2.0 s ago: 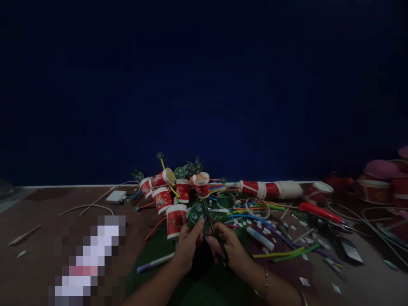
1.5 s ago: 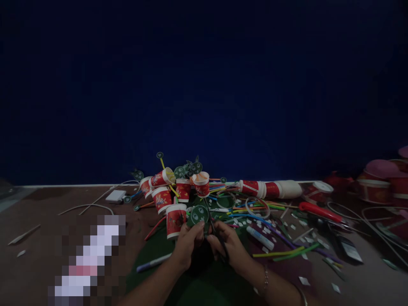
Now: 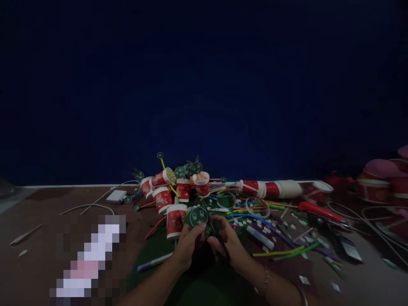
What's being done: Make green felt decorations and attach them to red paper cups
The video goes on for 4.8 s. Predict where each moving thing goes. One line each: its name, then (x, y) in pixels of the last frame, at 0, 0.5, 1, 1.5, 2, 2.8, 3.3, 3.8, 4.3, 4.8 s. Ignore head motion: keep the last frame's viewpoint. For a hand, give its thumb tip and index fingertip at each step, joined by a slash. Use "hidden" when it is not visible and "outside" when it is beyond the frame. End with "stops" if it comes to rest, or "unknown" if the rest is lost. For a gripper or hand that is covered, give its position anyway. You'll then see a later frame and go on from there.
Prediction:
green felt circle with a drawn face: (197, 218) (196, 217) (197, 217) (194, 220) (196, 221) (195, 221) (206, 229) (199, 217) (202, 217) (202, 218)
black-handled scissors: (214, 233) (214, 233) (214, 233) (213, 234) (214, 234) (213, 234) (221, 225) (218, 230) stops
left hand: (207, 223)/(197, 237) (205, 221)/(199, 235) (205, 223)/(197, 238) (205, 221)/(202, 230) (206, 223)/(200, 235) (202, 225)/(194, 240) (215, 234)/(209, 239) (199, 219)/(197, 223) (202, 221)/(199, 227) (204, 221)/(201, 230)
right hand: (205, 239)/(210, 222) (205, 239)/(210, 222) (206, 238)/(209, 223) (205, 242)/(209, 225) (206, 241)/(209, 226) (204, 245)/(209, 230) (211, 228)/(215, 232) (210, 234)/(210, 235) (206, 241)/(207, 238) (207, 239)/(209, 240)

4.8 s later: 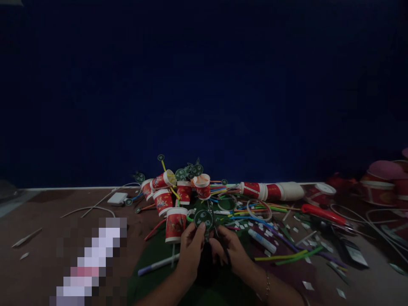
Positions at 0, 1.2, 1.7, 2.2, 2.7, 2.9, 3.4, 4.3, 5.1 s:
left hand: (205, 224)/(202, 233) (204, 223)/(203, 226) (201, 221)/(201, 227) (207, 224)/(206, 231) (207, 223)/(205, 232) (208, 224)/(206, 234) (205, 221)/(204, 224) (206, 222)/(206, 227) (203, 220)/(203, 225)

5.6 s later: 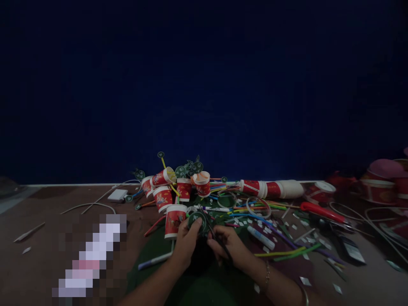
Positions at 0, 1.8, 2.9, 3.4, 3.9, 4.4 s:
left hand: (202, 218)/(202, 221) (205, 224)/(200, 224) (205, 224)/(201, 224) (205, 225)/(200, 224) (205, 225)/(199, 224) (205, 227)/(197, 231)
right hand: (204, 245)/(212, 244) (214, 245)/(216, 244) (214, 245)/(217, 244) (214, 244)/(218, 245) (213, 242)/(218, 244) (217, 245)/(221, 245)

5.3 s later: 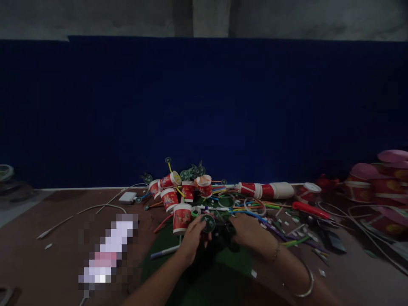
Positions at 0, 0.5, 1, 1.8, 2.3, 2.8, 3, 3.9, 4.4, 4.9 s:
green felt circle with a drawn face: (208, 224) (210, 217) (215, 234) (214, 226) stops
red paper cup with green straw: (182, 218) (182, 218) (185, 220) (184, 226) (193, 226) (188, 215) stops
thin white tape roll: (226, 202) (226, 202) (226, 202) (226, 202) (226, 202) (226, 202) (226, 202) (227, 193) (217, 200) (217, 203)
green felt offcut: hidden (217, 232) (219, 238) (221, 249) (221, 249) (222, 217) hidden hidden hidden hidden
left hand: (207, 220)/(211, 215) (211, 220)/(207, 208) (190, 209)/(189, 198) (188, 210)/(186, 212) (194, 207)/(188, 210) (225, 233)/(224, 208) (222, 217)/(220, 210) (210, 204)/(211, 201) (211, 209)/(211, 194) (214, 208)/(208, 193)
right hand: (235, 234)/(231, 226) (213, 210)/(214, 213) (209, 240)/(207, 238) (212, 218)/(212, 221) (225, 246)/(224, 240) (222, 215)/(224, 222) (230, 202)/(229, 208) (230, 195)/(228, 197) (227, 207)/(225, 209) (233, 219)/(225, 220)

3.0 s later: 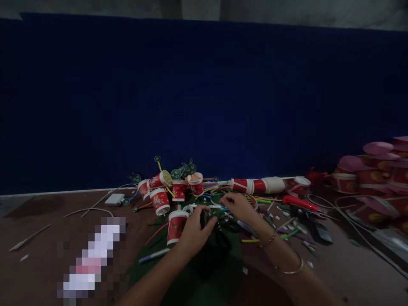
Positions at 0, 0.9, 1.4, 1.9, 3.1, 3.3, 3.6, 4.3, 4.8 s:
thin white tape roll: (217, 198) (219, 192) (208, 200) (208, 203) (203, 203) (204, 205) (206, 202) (204, 207) (204, 208)
left hand: (214, 217)/(211, 210) (200, 205)/(202, 201) (202, 210)/(202, 194) (205, 209)/(199, 193) (195, 212)/(197, 190) (195, 211)/(201, 193) (199, 212)/(206, 205) (202, 206)/(203, 200) (200, 206)/(203, 205)
right hand: (222, 201)/(221, 207) (222, 193)/(221, 196) (218, 207)/(216, 209) (224, 219)/(216, 220) (206, 215)/(205, 221) (207, 215)/(207, 221) (211, 218)/(207, 222) (209, 221)/(208, 225) (207, 209)/(206, 216)

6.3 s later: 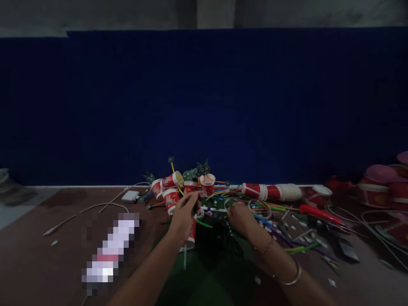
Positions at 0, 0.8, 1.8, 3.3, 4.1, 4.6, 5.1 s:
red paper cup with green straw: (189, 231) (186, 228) (205, 236) (209, 236) (216, 257) (208, 228) (209, 229)
left hand: (198, 193)/(203, 194) (181, 193)/(183, 190) (205, 215)/(209, 218) (208, 213)/(212, 215) (219, 227)/(216, 225) (209, 207)/(209, 209) (208, 208)/(208, 209)
right hand: (230, 211)/(229, 216) (196, 209)/(197, 202) (209, 207)/(215, 193) (213, 206)/(213, 202) (217, 219)/(218, 217) (217, 202)/(215, 202) (213, 205)/(211, 208)

